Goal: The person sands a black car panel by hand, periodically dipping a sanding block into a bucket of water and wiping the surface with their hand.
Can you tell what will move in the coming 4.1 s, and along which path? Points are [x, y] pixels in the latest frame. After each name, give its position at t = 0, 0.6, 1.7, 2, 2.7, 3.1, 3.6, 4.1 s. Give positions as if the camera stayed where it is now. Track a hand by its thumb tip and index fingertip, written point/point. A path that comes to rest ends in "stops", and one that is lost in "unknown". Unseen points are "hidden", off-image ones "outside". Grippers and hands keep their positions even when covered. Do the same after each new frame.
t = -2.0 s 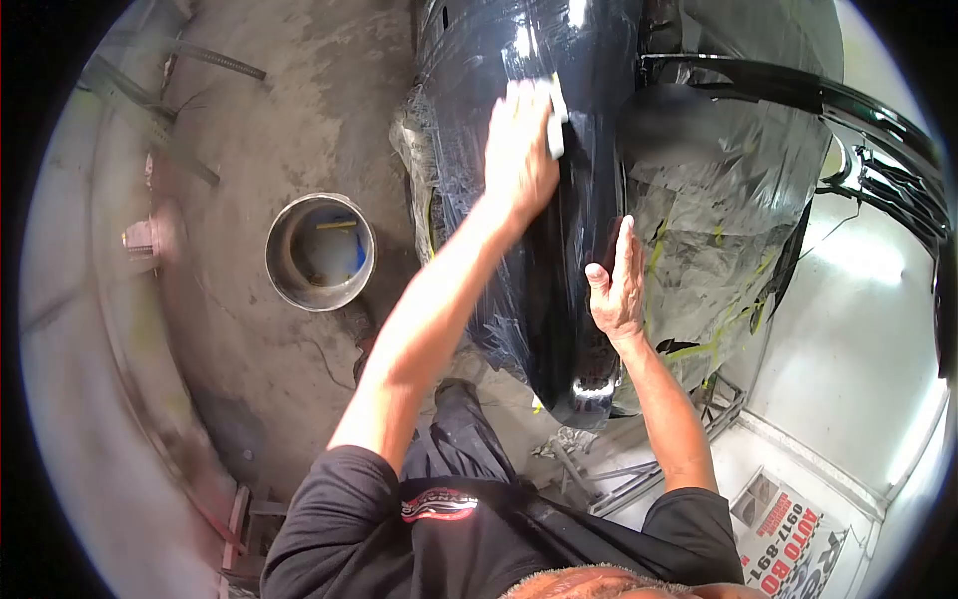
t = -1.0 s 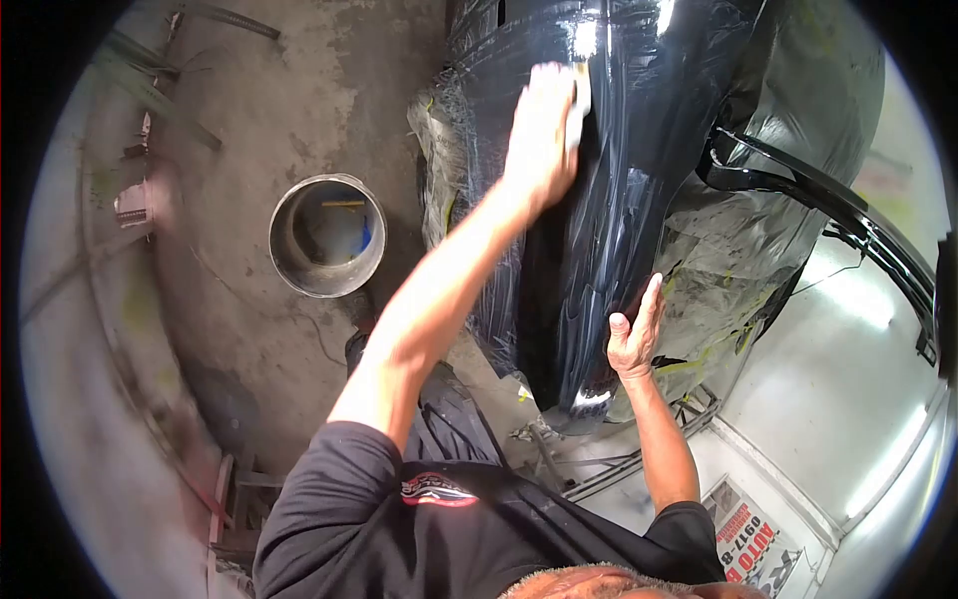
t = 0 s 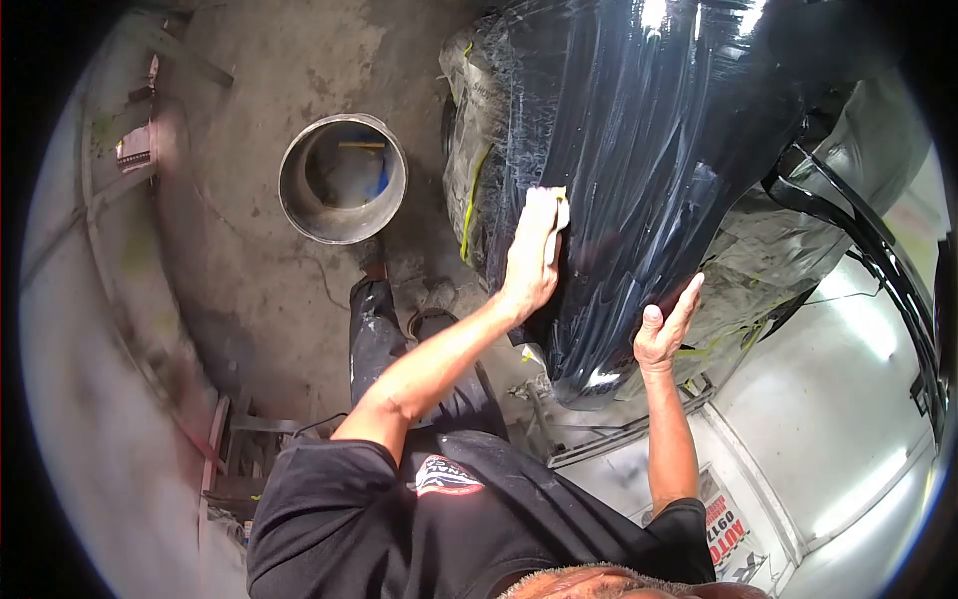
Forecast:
yellow sanding block with grey sandpaper: [558, 214] [538, 96] [539, 56] [540, 53] [572, 50] [587, 38] [577, 138] [607, 221]
left hand: [543, 199]/[547, 178] [532, 105]/[533, 91] [539, 73]/[548, 56] [536, 57]/[545, 41] [555, 30]/[570, 21] [576, 39]/[590, 21] [569, 138]/[582, 100] [598, 206]/[624, 175]

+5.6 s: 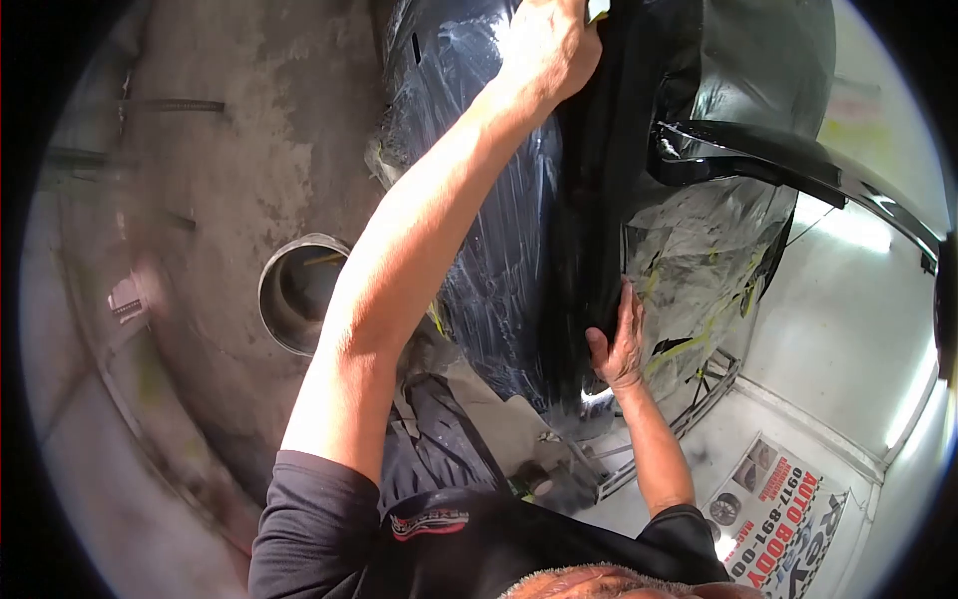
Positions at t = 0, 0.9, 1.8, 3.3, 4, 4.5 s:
yellow sanding block with grey sandpaper: [597, 9] [614, 11] [504, 257] [350, 317] [344, 315] [319, 274]
grey water bucket: [302, 295] [302, 295] [302, 295] [319, 296] [306, 274] [306, 278]
left hand: [576, 18]/outside [605, 51]/[619, 1] [465, 281]/[510, 239] [280, 266]/[278, 249] [287, 221]/[291, 209] [309, 261]/[322, 261]
right hand: [587, 330]/[628, 283] [593, 335]/[630, 286] [540, 333]/[597, 291] [349, 324]/[357, 323] [353, 320]/[350, 305] [325, 279]/[325, 266]

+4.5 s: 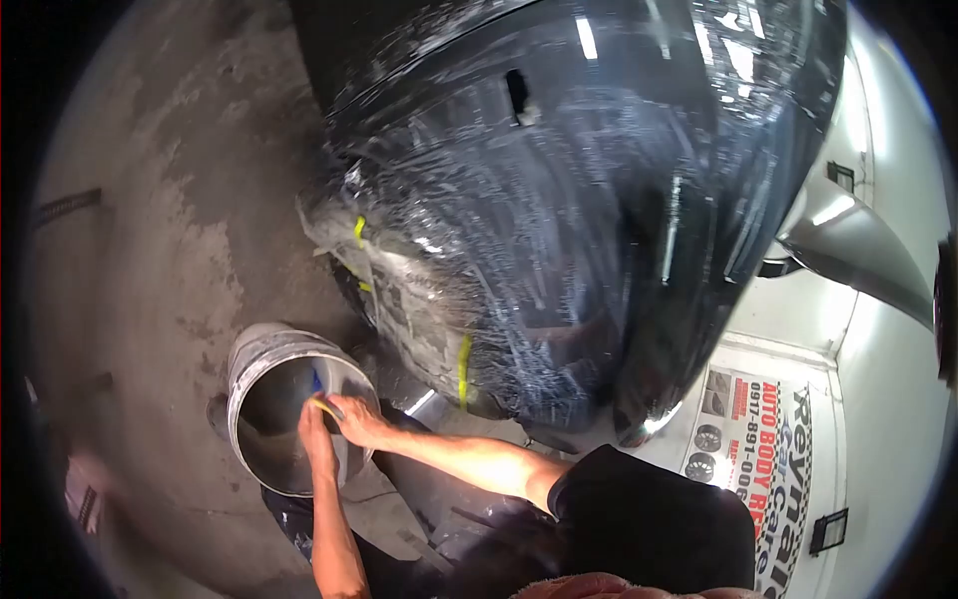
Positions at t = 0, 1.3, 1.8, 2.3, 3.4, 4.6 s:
yellow sanding block with grey sandpaper: [326, 412] [355, 394] [775, 237] [737, 218] [803, 181] [727, 275]
left hand: [311, 403]/[320, 393] [329, 363]/[350, 364] [717, 258]/[724, 187] [456, 382]/[463, 342] [341, 417]/[330, 380] [311, 427]/[293, 394]
right hand: [338, 414]/[326, 397] [357, 405]/[349, 404] [764, 255]/[782, 209] [721, 242]/[748, 194] [788, 199]/[807, 162] [705, 278]/[754, 239]

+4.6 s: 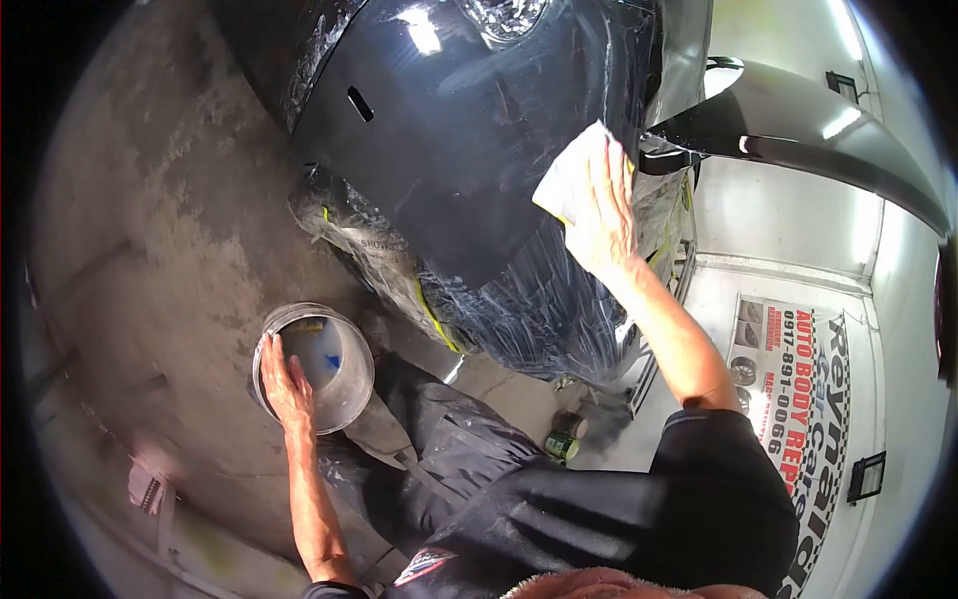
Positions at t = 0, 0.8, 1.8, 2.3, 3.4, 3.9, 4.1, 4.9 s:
yellow sanding block with grey sandpaper: [578, 177] [615, 99] [599, 162] [595, 178] [606, 274] [570, 200] [584, 241] [601, 251]
left hand: [291, 357]/[275, 334] [303, 356]/[288, 331] [323, 342]/[311, 314] [463, 238]/[481, 198] [451, 353]/[470, 324] [346, 355]/[350, 324] [340, 360]/[346, 328] [329, 360]/[334, 324]
right hand: [568, 186]/[584, 134] [598, 99]/[629, 64] [578, 183]/[622, 136] [584, 206]/[605, 151] [595, 272]/[612, 262] [563, 210]/[576, 198] [573, 243]/[582, 228] [596, 239]/[608, 233]

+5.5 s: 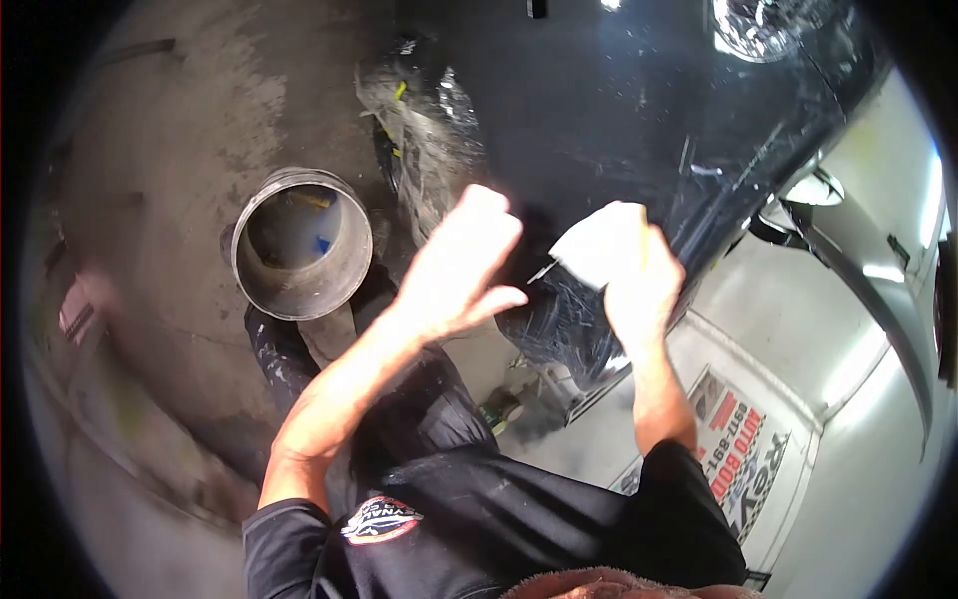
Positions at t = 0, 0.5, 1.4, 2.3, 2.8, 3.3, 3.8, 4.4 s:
yellow sanding block with grey sandpaper: [599, 246] [539, 222] [585, 165] [604, 50] outside outside outside outside
left hand: [512, 294]/[511, 221] [513, 265]/[528, 203] [578, 198]/[584, 154] [600, 64]/[606, 17] outside outside [572, 0]/outside outside
right hand: [623, 231]/[618, 223] [529, 229]/[511, 218] [691, 230]/[725, 174] [682, 227]/[707, 178] [687, 226]/[710, 184] [683, 230]/[714, 186] [685, 232]/[710, 190] [684, 228]/[706, 191]

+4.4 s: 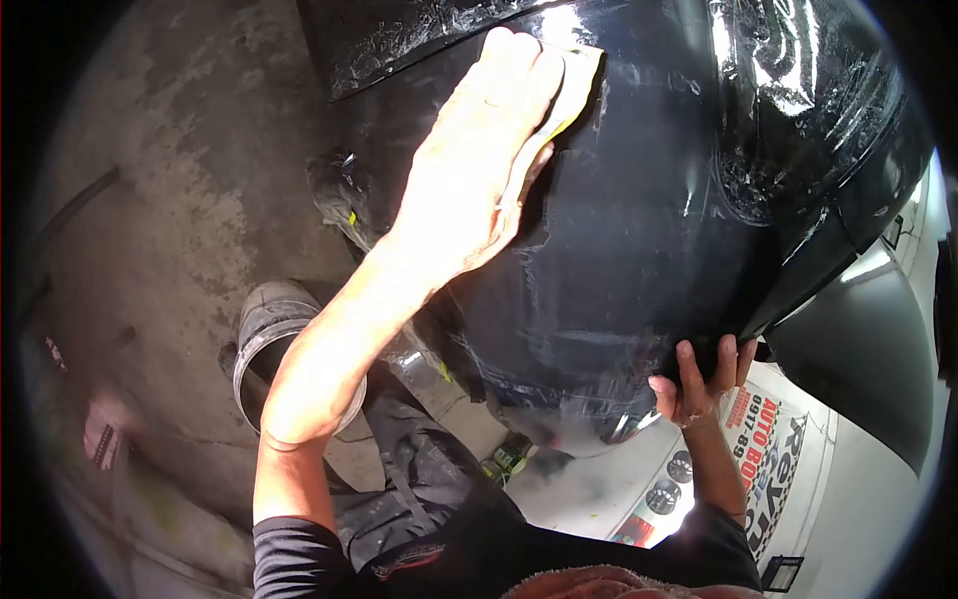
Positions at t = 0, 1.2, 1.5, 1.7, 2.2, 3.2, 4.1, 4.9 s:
yellow sanding block with grey sandpaper: [563, 93] [697, 76] [620, 166] [603, 111] [574, 51] [575, 80] [592, 91] [566, 67]
left hand: [539, 142]/[562, 67] [614, 132]/[704, 55] [563, 212]/[626, 136] [565, 176]/[605, 84] [543, 101]/[569, 40] [507, 120]/[540, 76] [555, 118]/[593, 71] [551, 115]/[546, 38]
right hand: [653, 387]/[679, 342] [659, 374]/[674, 344] [659, 374]/[673, 343] [657, 372]/[677, 341] [656, 369]/[680, 341] [660, 374]/[684, 340] stops

